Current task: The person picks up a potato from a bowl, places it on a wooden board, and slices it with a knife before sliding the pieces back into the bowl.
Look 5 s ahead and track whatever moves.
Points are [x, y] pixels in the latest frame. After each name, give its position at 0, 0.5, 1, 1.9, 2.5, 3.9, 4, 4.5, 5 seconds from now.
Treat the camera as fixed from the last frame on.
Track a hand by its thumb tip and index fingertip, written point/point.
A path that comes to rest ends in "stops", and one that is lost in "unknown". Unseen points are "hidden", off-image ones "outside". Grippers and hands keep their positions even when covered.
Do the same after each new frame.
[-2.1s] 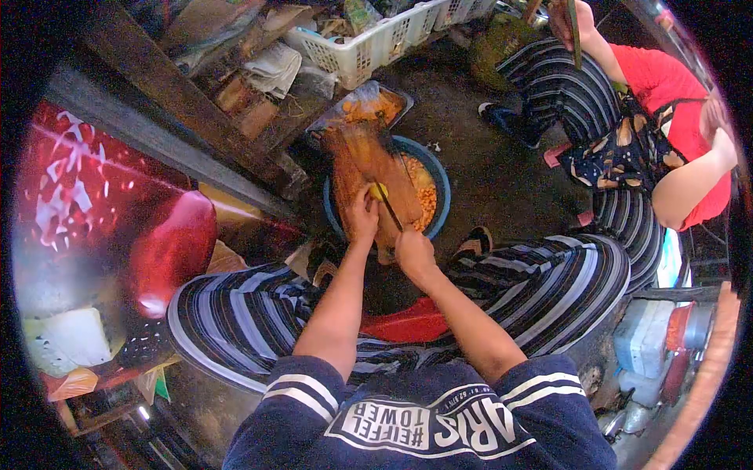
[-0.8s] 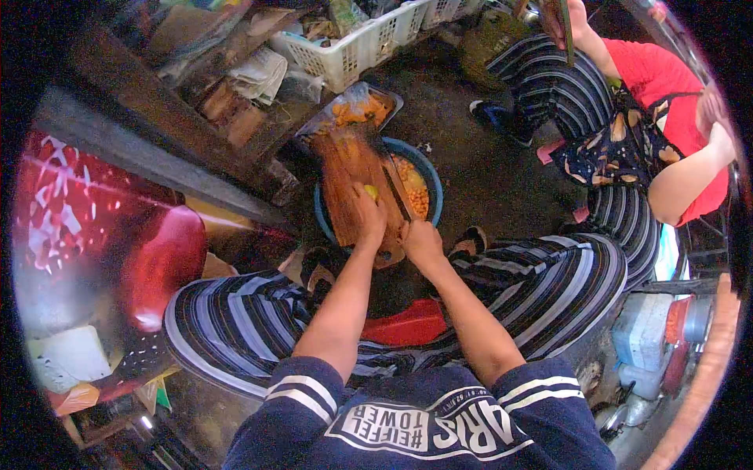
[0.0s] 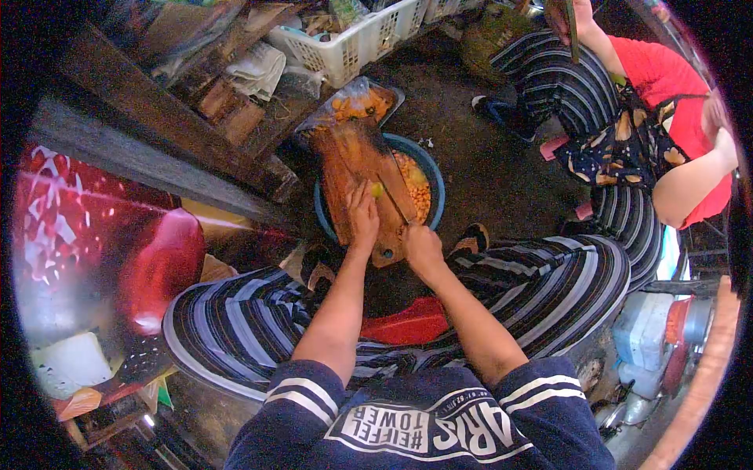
kitchen knife: [398, 209] [392, 207] [387, 216] [383, 212] [418, 199] [442, 174] stops
wooden cutting board: [362, 183] [362, 183] [362, 183] [362, 183] [366, 188] [390, 158] stops
small peeled potato piece: [375, 189] [371, 189] [374, 189] [373, 188] [421, 184] hidden hidden hidden hidden
peeled potato: hidden hidden hidden hidden hidden [390, 203] [389, 205] [366, 197] [363, 195]
left hand: [371, 199]/[369, 181] [369, 198]/[365, 182] [366, 199]/[363, 187] [357, 196]/[355, 186] [341, 203]/[330, 189] [400, 208]/[385, 188] [399, 211]/[387, 192] [359, 185]/[367, 188] [356, 199]/[352, 186]
right hand: [410, 232]/[416, 235] [401, 233]/[407, 236] [394, 237]/[401, 239] [394, 232]/[401, 240] [420, 220]/[425, 227] [426, 184]/[434, 187] [424, 182]/[433, 187] [424, 184]/[431, 188] [429, 188]/[432, 191]

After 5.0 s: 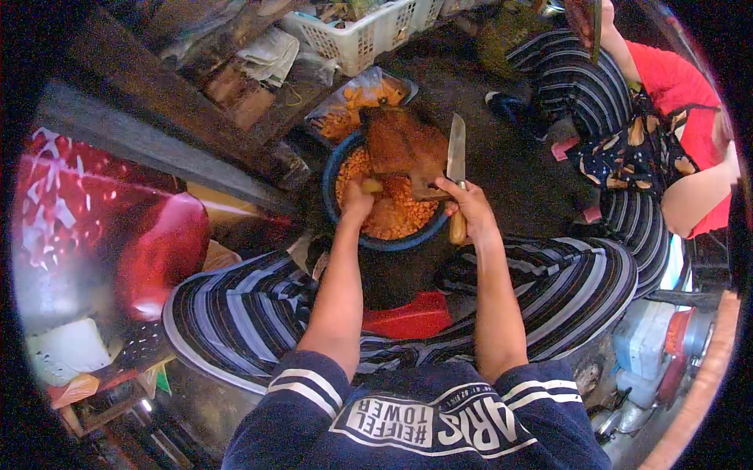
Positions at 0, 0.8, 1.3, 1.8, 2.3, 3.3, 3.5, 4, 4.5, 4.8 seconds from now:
kitchen knife: [456, 172] [405, 220] [405, 214] [397, 198] [400, 198] [388, 200] [385, 201] [380, 198] [379, 206] [382, 216]
wooden cutting board: [406, 148] [382, 179] [375, 184] stops
peeled potato: [372, 186] [364, 172] [368, 181] [366, 181] [371, 181] [369, 183] [367, 185] [365, 185] [367, 183] [378, 191]
left hand: [365, 189]/[362, 175] [372, 180]/[366, 160] [374, 191]/[365, 168] [369, 184]/[362, 170] [377, 187]/[375, 172] [368, 182]/[359, 179] [368, 181]/[360, 179] [367, 180]/[359, 178] [366, 182]/[359, 179] [363, 175]/[355, 173]
right hand: [441, 181]/[444, 184] [394, 245]/[400, 240] [403, 234]/[413, 233] [397, 220]/[405, 223] [404, 217]/[413, 214] [395, 223]/[404, 221] [392, 223]/[401, 225] [384, 219]/[393, 229] [378, 224]/[386, 235] [385, 233]/[392, 245]

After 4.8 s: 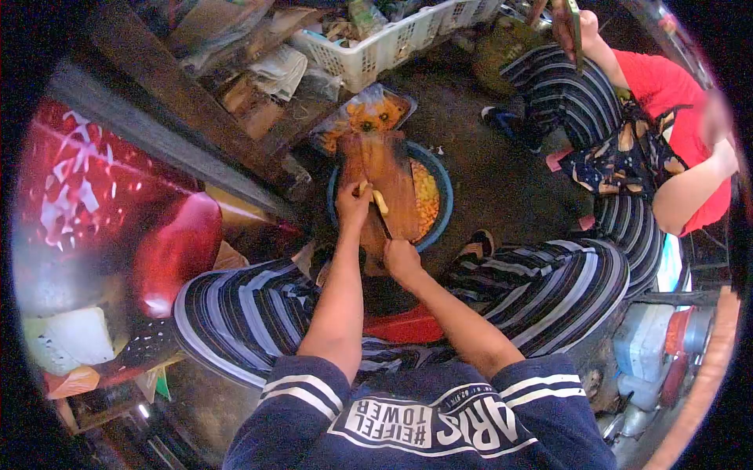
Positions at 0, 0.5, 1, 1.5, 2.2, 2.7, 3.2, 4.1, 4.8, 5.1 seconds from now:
kitchen knife: [384, 224] [398, 201] [401, 217] [405, 222] [401, 224] [397, 223] [400, 232] [425, 223] [422, 225] [416, 226]
peeled potato half: [364, 188] [363, 160] stops
left hand: [366, 186]/[359, 184] [368, 161]/[362, 152] [380, 203]/[376, 191] [381, 199]/[380, 189] [378, 200]/[374, 190] [379, 200]/[377, 189] [384, 196]/[383, 193] [372, 201]/[368, 189] [384, 213]/[371, 189] [378, 206]/[366, 185]
right hand: [386, 240]/[393, 253] [400, 218]/[405, 232] [408, 232]/[415, 248] [411, 239]/[420, 252] [409, 245]/[418, 251] [403, 243]/[409, 249] [411, 255]/[416, 255] [440, 248]/[440, 248] [428, 243]/[430, 241] [422, 244]/[422, 243]

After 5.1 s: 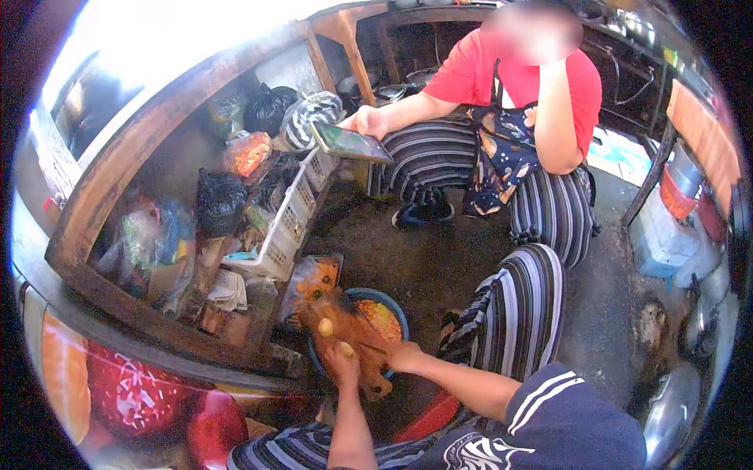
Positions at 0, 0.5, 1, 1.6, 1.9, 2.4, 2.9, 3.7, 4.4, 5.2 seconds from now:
kitchen knife: [378, 350] [380, 350] [375, 354] [373, 351] [372, 351] [366, 352] [369, 356] [362, 355] [368, 360] [373, 343]
right hand: [389, 360]/[392, 358] [390, 352]/[392, 352] [385, 364]/[395, 364] [383, 361]/[394, 359] [381, 360]/[392, 360] [376, 362]/[388, 364] [384, 368]/[389, 370] [373, 365]/[383, 367] [381, 369]/[386, 370] [384, 353]/[393, 351]

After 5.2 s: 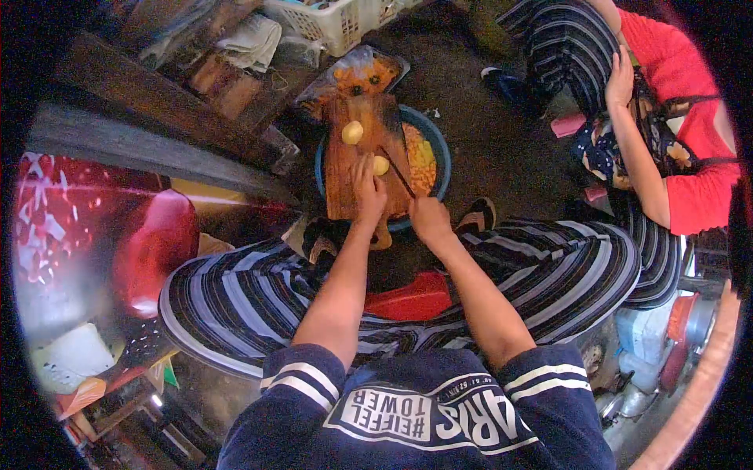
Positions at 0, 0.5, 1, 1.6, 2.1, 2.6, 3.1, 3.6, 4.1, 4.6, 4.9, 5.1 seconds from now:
kitchen knife: [405, 184] [398, 189] [396, 191] [391, 187] [388, 188] [386, 191] [381, 193] [375, 194] [416, 178] [432, 183] [480, 206] [477, 193]
peeled potato: [379, 166] [378, 165] [377, 165] [378, 163] [378, 164] [378, 163] [378, 162] [377, 162] [422, 161] stops
peeled potato half: [352, 133] [352, 133] [352, 133] [352, 133] [352, 133] [352, 133] [352, 133] [351, 131] [360, 145] [369, 162] stops
left hand: [378, 179]/[372, 155] [370, 177]/[372, 160] [368, 174]/[365, 162] [367, 172]/[365, 161] [365, 175]/[364, 169] [364, 173]/[363, 166] [362, 176]/[363, 171] [337, 133]/[331, 122] [367, 152]/[355, 137] [378, 165]/[369, 152] [374, 156]/[371, 146] [374, 157]/[367, 145]
right hand: [411, 203]/[420, 207] [405, 210]/[412, 212] [401, 210]/[409, 216] [398, 207]/[404, 216] [396, 211]/[405, 217] [395, 210]/[402, 219] [389, 218]/[399, 221] [386, 214]/[394, 218] [422, 199]/[427, 207] [435, 192]/[439, 203] [470, 196]/[473, 212] [468, 184]/[474, 189]

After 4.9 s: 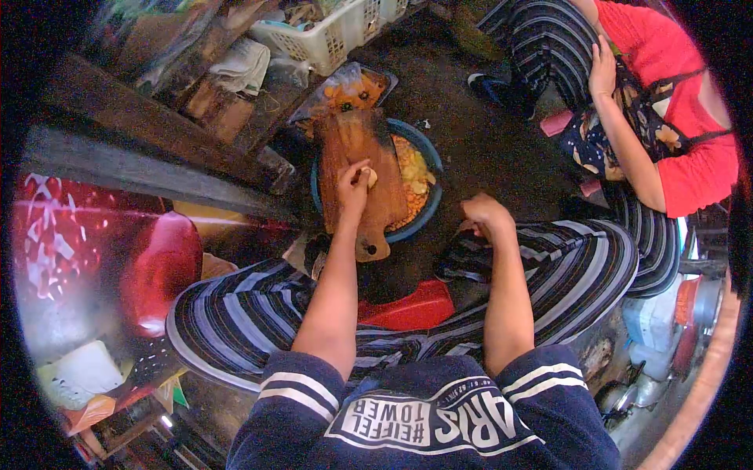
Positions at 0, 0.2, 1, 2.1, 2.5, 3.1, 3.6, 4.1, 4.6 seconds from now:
kitchen knife: [473, 211] [470, 199] [390, 204] [399, 217] [393, 197] [385, 202] stops
left hand: [367, 171]/[363, 161] [366, 171]/[359, 160] [367, 174]/[359, 167] [371, 175]/[366, 171] [361, 184]/[353, 168] [361, 192]/[354, 172] stops
right hand: [462, 203]/[467, 217] [460, 191]/[466, 195] [397, 223]/[408, 233] [414, 232]/[422, 238] [404, 211]/[411, 218] [396, 223]/[401, 227] stops

